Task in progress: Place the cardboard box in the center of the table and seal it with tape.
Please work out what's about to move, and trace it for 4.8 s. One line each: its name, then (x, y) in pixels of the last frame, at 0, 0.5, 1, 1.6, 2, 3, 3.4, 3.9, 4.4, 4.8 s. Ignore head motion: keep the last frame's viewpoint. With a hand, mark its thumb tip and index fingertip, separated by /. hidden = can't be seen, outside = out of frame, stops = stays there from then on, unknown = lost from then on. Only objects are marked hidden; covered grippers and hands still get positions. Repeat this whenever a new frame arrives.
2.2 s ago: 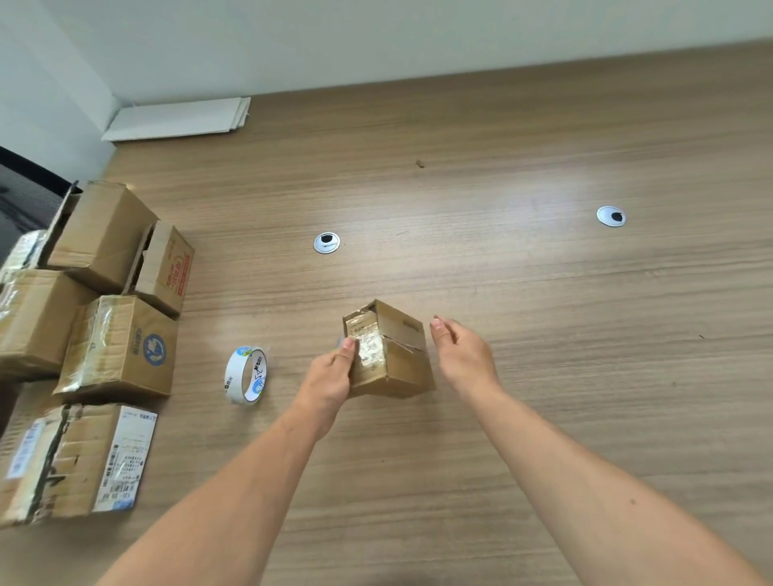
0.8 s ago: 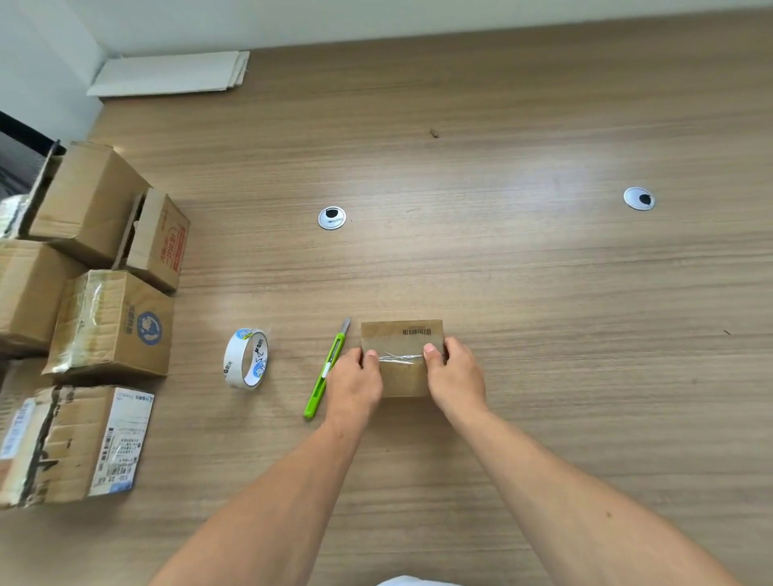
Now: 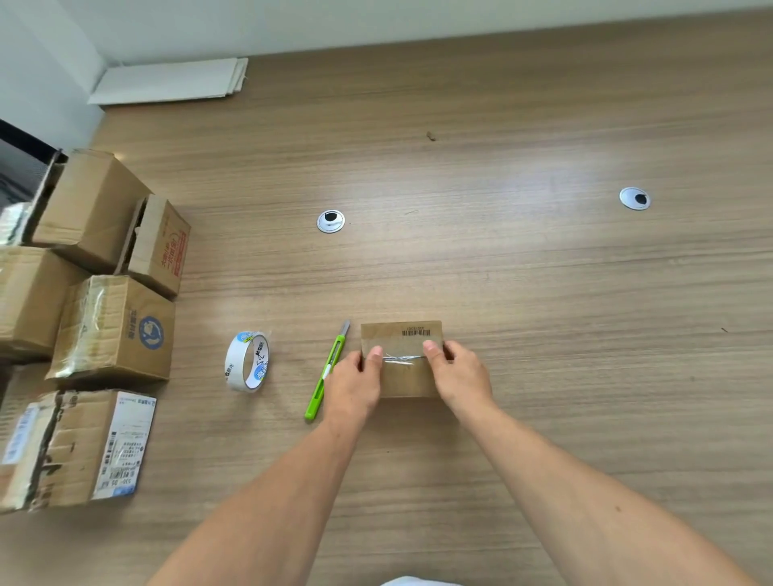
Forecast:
small brown cardboard box: (402, 359) (402, 359) (402, 360) (393, 343) (391, 344) (398, 366) (386, 366) stops
left hand: (376, 348)/(371, 375) (367, 351)/(363, 380) (362, 351)/(363, 378) (387, 331)/(389, 330) (375, 332)/(377, 338) (356, 359)/(362, 344) (377, 363)/(366, 372) (345, 361)/(344, 392) (356, 357)/(347, 384) (343, 353)/(358, 363)
right hand: (425, 344)/(430, 362) (431, 348)/(445, 374) (444, 343)/(436, 348) (391, 328)/(399, 326) (403, 332)/(403, 348) (430, 341)/(439, 341) (380, 363)/(409, 360) (419, 355)/(432, 379) (402, 360)/(417, 377) (412, 355)/(425, 383)

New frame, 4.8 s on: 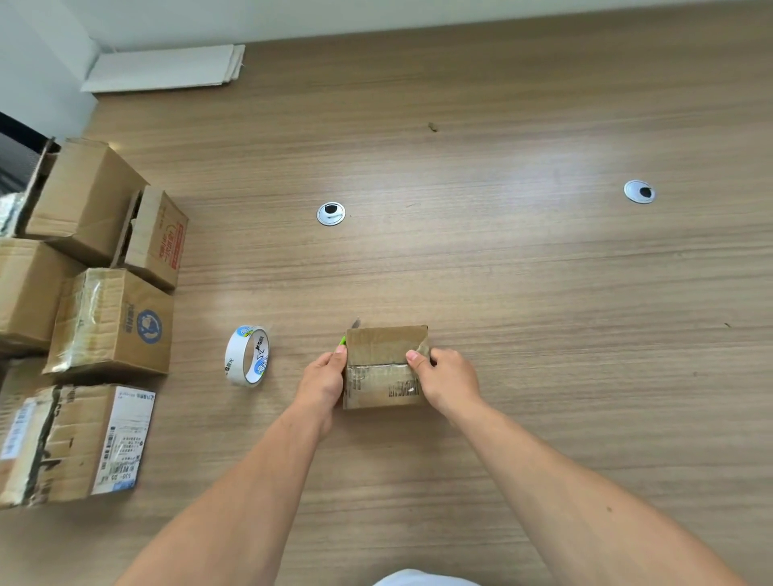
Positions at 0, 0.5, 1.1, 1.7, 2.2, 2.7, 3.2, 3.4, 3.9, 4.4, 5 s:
small brown cardboard box: (386, 366) (387, 369) (388, 367) (398, 365) (387, 364) (383, 366) (381, 364) (393, 375) (388, 398) (412, 421) (449, 346)
left hand: (344, 348)/(360, 358) (342, 379)/(364, 366) (354, 358)/(356, 373) (358, 357)/(354, 352) (373, 340)/(371, 347) (374, 334)/(370, 346) (338, 339)/(360, 353) (347, 356)/(356, 347) (372, 377)/(361, 371) (363, 387)/(355, 416) (395, 331)/(401, 328)
right hand: (414, 350)/(427, 378) (410, 349)/(418, 370) (419, 351)/(436, 379) (412, 340)/(408, 338) (396, 337)/(406, 355) (391, 337)/(404, 352) (422, 331)/(430, 338) (406, 353)/(425, 340) (395, 377)/(412, 379) (425, 377)/(443, 400) (472, 333)/(462, 340)

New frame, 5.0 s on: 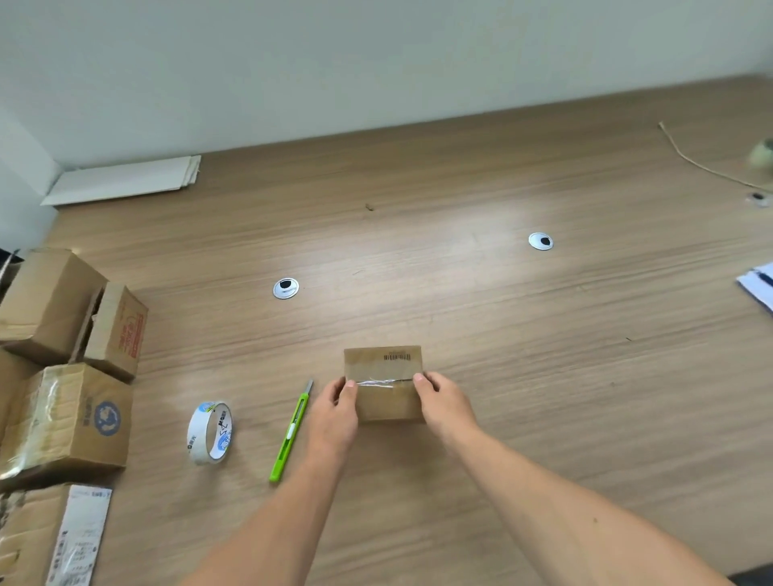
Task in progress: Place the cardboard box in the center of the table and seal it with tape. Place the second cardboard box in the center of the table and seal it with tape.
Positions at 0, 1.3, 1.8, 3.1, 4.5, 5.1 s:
small brown cardboard box: (385, 383) (477, 230) (475, 225) (481, 222) stops
worn cardboard box with shipping label: (48, 538) (48, 538) (48, 538) (48, 538) (19, 559) (147, 572)
left hand: (350, 384)/(356, 381) (479, 218)/(475, 222) (479, 219)/(464, 225) (241, 497)/(245, 476) outside (92, 585)/outside
right hand: (418, 375)/(412, 384) (506, 218)/(500, 223) (502, 219)/(509, 220) (283, 475)/(278, 499) (42, 531)/(71, 514) (196, 518)/(185, 532)

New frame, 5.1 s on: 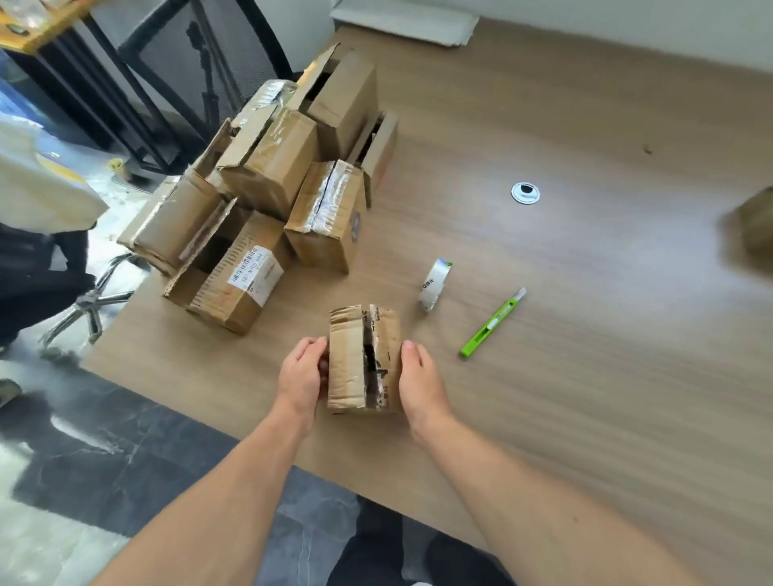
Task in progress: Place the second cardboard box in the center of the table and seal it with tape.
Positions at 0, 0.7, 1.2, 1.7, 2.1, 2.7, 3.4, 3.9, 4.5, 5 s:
worn cardboard box with shipping label: (364, 359) (552, 363) (546, 340) (558, 339) (570, 329) stops
roll of clear tape: (435, 284) (435, 284) (435, 284) (435, 284) (435, 284) (435, 284) (436, 267) (438, 254) (512, 239) (600, 293)
left hand: (324, 343)/(330, 355) (528, 329)/(514, 340) (522, 311)/(515, 317) (526, 279)/(535, 292) (530, 315)/(526, 319) (497, 280)/(496, 280) (420, 251)/(423, 264) (421, 232)/(426, 250) (498, 212)/(492, 230) (618, 266)/(598, 274)
right hand: (410, 344)/(393, 349) (589, 358)/(580, 342) (592, 337)/(578, 334) (620, 363)/(581, 370) (631, 309)/(595, 323) (658, 295)/(640, 297) (463, 304)/(452, 312) (457, 257)/(433, 268) (551, 251)/(539, 265) (647, 316)/(627, 326)

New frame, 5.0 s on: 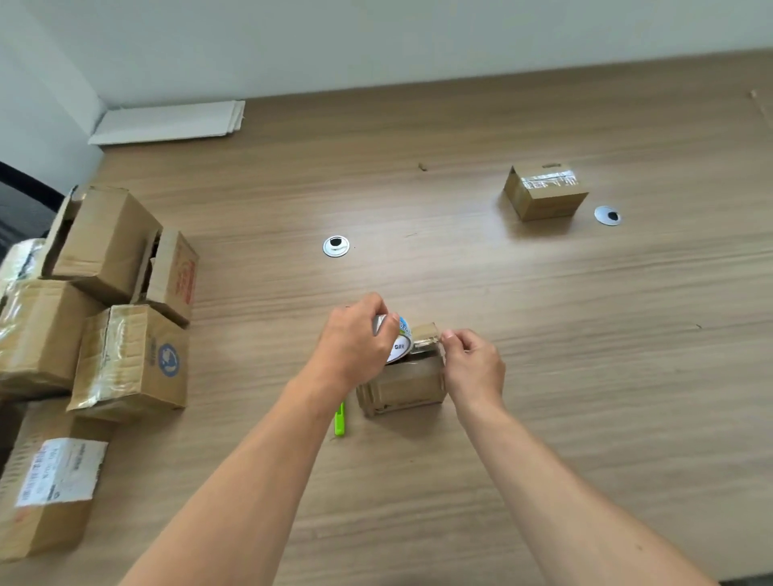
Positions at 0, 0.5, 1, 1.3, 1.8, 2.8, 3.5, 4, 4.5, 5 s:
worn cardboard box with shipping label: (402, 373) (402, 373) (402, 373) (404, 375) (405, 376) (397, 371) (395, 371) (400, 370) (409, 368) (417, 364)
roll of clear tape: (390, 338) (406, 344) (416, 348) (414, 347) (416, 347) (343, 367) (324, 385) (332, 387) (349, 377) (377, 351)
left hand: (392, 310)/(383, 321) (410, 315)/(401, 327) (421, 320)/(411, 332) (420, 322)/(412, 331) (431, 325)/(419, 335) (350, 344)/(322, 368) (330, 363)/(321, 386) (338, 367)/(326, 390) (363, 357)/(328, 378) (382, 337)/(382, 343)
right hand: (448, 330)/(440, 344) (449, 343)/(436, 344) (449, 354)/(439, 362) (446, 352)/(443, 364) (431, 335)/(431, 344) (433, 343)/(436, 342) (433, 342)/(435, 339) (442, 343)/(442, 339) (455, 341)/(453, 339) (460, 346)/(450, 351)

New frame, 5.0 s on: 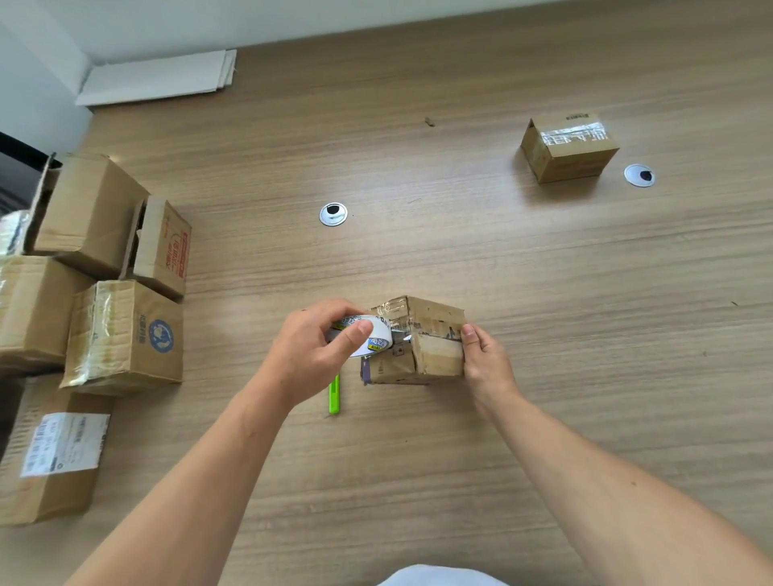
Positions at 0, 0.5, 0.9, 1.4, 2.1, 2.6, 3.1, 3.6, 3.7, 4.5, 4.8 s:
worn cardboard box with shipping label: (414, 342) (397, 344) (419, 350) (422, 352) (418, 347) (418, 352) (420, 347) stops
roll of clear tape: (364, 335) (368, 333) (419, 325) (429, 325) (408, 331) (419, 330) (387, 331) (374, 338) (379, 337) (350, 344) (356, 342)
left hand: (367, 321)/(369, 326) (379, 324)/(378, 316) (442, 318)/(432, 310) (439, 311)/(416, 333) (411, 313)/(379, 338) (405, 309)/(392, 347) (381, 306)/(352, 343) (366, 315)/(344, 353) (367, 311)/(348, 352) (346, 315)/(311, 350) (350, 316)/(315, 349)
right hand: (462, 324)/(452, 328) (442, 325)/(440, 346) (437, 304)/(427, 301) (446, 319)/(438, 293) (444, 312)/(441, 293) (430, 321)/(431, 305) (428, 312)/(435, 303) (402, 316)/(438, 291) (406, 317)/(438, 292) (409, 317)/(442, 291) (413, 317)/(442, 289)

